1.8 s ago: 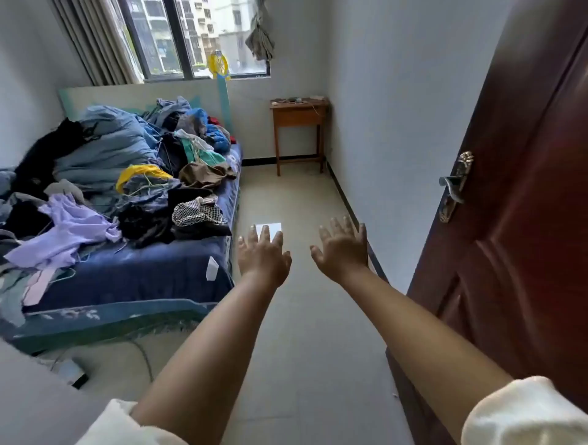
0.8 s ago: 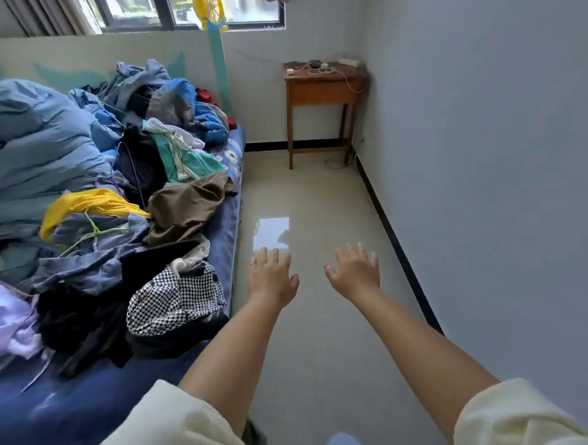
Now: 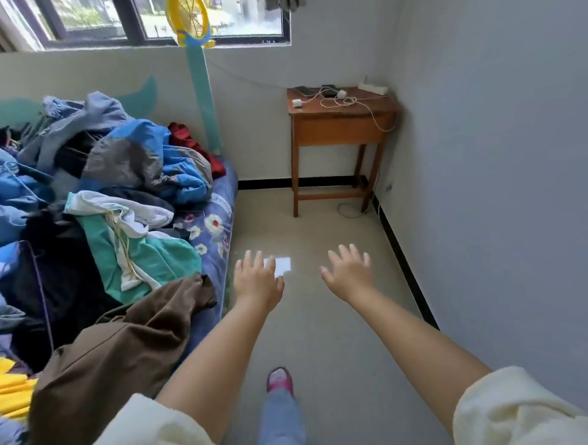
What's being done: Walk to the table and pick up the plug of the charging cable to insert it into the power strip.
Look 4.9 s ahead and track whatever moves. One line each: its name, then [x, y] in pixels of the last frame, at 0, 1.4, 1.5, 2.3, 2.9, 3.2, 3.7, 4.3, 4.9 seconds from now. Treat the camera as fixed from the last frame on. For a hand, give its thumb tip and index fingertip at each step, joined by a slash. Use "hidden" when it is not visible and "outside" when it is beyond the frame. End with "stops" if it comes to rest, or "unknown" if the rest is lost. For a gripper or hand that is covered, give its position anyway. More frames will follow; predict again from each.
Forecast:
small white charger plug: [342, 95] [342, 95] [342, 95] [340, 93] [357, 84] [375, 73] [372, 77] stops
white charging cable: hidden [348, 101] [348, 101] [348, 101] [352, 100] [356, 99] [361, 103] stops
left hand: [281, 272]/[271, 250] [317, 99]/[313, 95] [317, 97]/[313, 93] [319, 102]/[315, 100] [340, 87]/[337, 86] [353, 84]/[349, 82] [355, 90]/[350, 90] [354, 94]/[349, 91] [357, 95]/[351, 91]
right hand: [322, 265]/[329, 249] [333, 97]/[336, 96] [334, 94]/[337, 93] [340, 97]/[334, 95] [359, 91]/[357, 87] [374, 74]/[372, 75] [373, 75]/[374, 78] [371, 76]/[373, 80] [369, 81]/[372, 80]

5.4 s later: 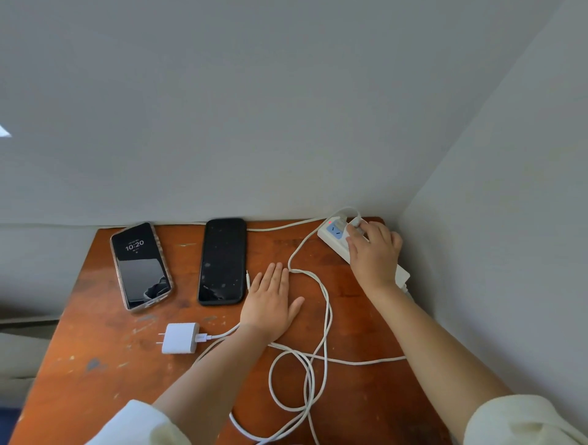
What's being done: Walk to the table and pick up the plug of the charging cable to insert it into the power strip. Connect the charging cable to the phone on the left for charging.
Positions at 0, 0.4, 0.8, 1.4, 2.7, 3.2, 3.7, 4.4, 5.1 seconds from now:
white charging cable: [311, 358] [311, 358] [311, 358] [311, 358] [311, 358] [311, 358] [311, 358] [295, 359] [299, 329]
left hand: [303, 293]/[285, 261] [303, 292]/[284, 260] [302, 292]/[285, 258] [302, 292]/[285, 258] [302, 291]/[286, 259] [301, 292]/[285, 260] [278, 292]/[269, 260] [186, 335]/[190, 300] [177, 348]/[189, 307]
right hand: [350, 259]/[353, 236] [349, 257]/[352, 235] [346, 258]/[349, 235] [345, 257]/[348, 234] [350, 262]/[351, 237] [353, 259]/[354, 239] [343, 213]/[342, 217] [255, 328]/[268, 316] [268, 335]/[268, 319]

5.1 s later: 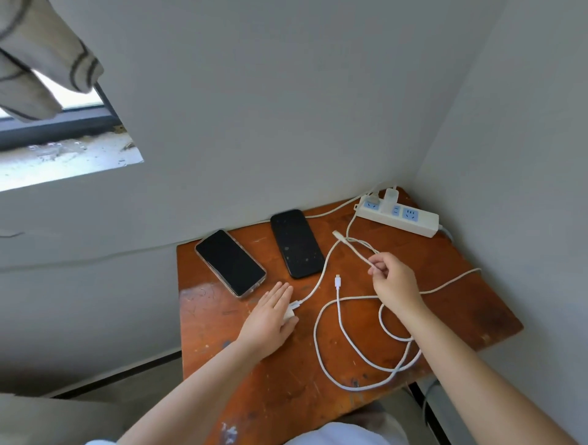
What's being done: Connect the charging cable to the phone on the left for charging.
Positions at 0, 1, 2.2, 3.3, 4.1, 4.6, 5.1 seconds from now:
phone in clear case: [231, 263] [231, 266] [223, 297] [231, 303] [236, 283] [230, 279] [224, 275]
white charging cable: [380, 273] [306, 288] [305, 295] [306, 310] [307, 319] [280, 354] [308, 343]
left hand: [296, 311]/[292, 278] [230, 293]/[260, 257] [249, 317]/[247, 264] [259, 324]/[256, 270] [250, 307]/[265, 261] unknown
right hand: [374, 269]/[367, 261] [276, 268]/[275, 264] [273, 282]/[273, 279] [291, 311]/[286, 308] [295, 321]/[292, 311] [266, 365]/[267, 357] [303, 345]/[297, 335]

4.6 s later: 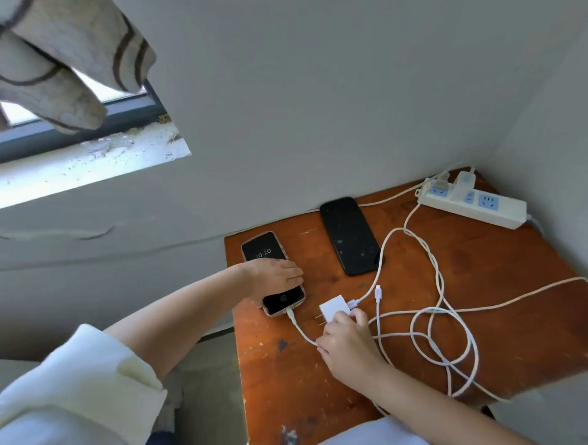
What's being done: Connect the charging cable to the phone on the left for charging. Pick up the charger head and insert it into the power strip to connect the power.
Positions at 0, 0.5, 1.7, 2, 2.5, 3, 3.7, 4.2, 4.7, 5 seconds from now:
large square white charger: [334, 309] [334, 309] [334, 309] [334, 309] [334, 309] [334, 309] [460, 243] [528, 192] [504, 193] [498, 193]
white charging cable: [331, 349] [358, 339] stops
right hand: [323, 370]/[325, 362] [363, 350]/[356, 341] [380, 324]/[385, 302] [376, 321]/[384, 306] [377, 313]/[388, 320] [348, 325]/[338, 293] [470, 274]/[473, 235] [533, 195]/[538, 183] [506, 177]/[520, 186] [481, 174]/[504, 171]

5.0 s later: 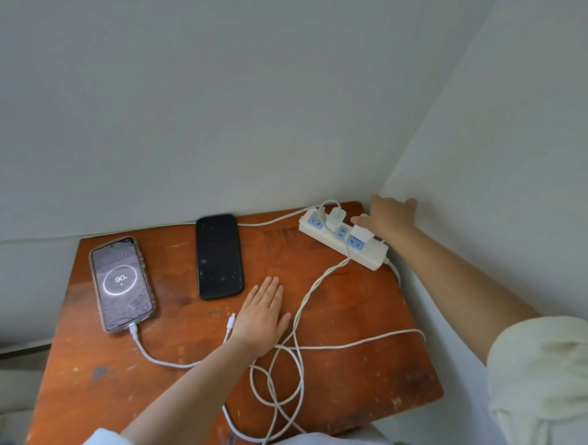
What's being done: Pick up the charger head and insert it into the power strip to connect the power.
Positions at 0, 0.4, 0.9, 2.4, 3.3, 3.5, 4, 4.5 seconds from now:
right hand: [350, 213]/[374, 213] [371, 239]/[367, 225] [379, 257]/[371, 232] [378, 255]/[369, 235] [380, 251]/[371, 232] [380, 251]/[376, 232] [378, 261]/[374, 237] [366, 248]/[366, 230]

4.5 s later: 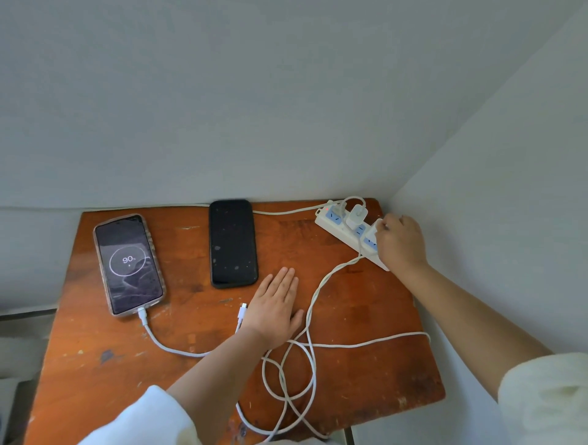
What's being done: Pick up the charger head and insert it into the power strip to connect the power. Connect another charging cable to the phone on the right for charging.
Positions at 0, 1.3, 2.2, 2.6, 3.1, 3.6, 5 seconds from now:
black phone: [233, 243] [233, 243] [233, 243] [233, 243] [239, 245] [214, 252] [151, 331]
white charging cable: [297, 396] [237, 367] [252, 325] [273, 304] [276, 297] [273, 303] [231, 360]
left hand: [305, 303]/[298, 268] [193, 340]/[192, 300] [195, 347]/[202, 302] [200, 283]/[227, 250] [225, 260]/[270, 253] [217, 291]/[248, 234] [170, 380]/[189, 295]
right hand: [385, 248]/[387, 230] [224, 357]/[235, 339] [245, 305]/[245, 316] [262, 285]/[265, 280] [268, 283]/[265, 278] [258, 288]/[262, 280] [205, 345]/[206, 340]

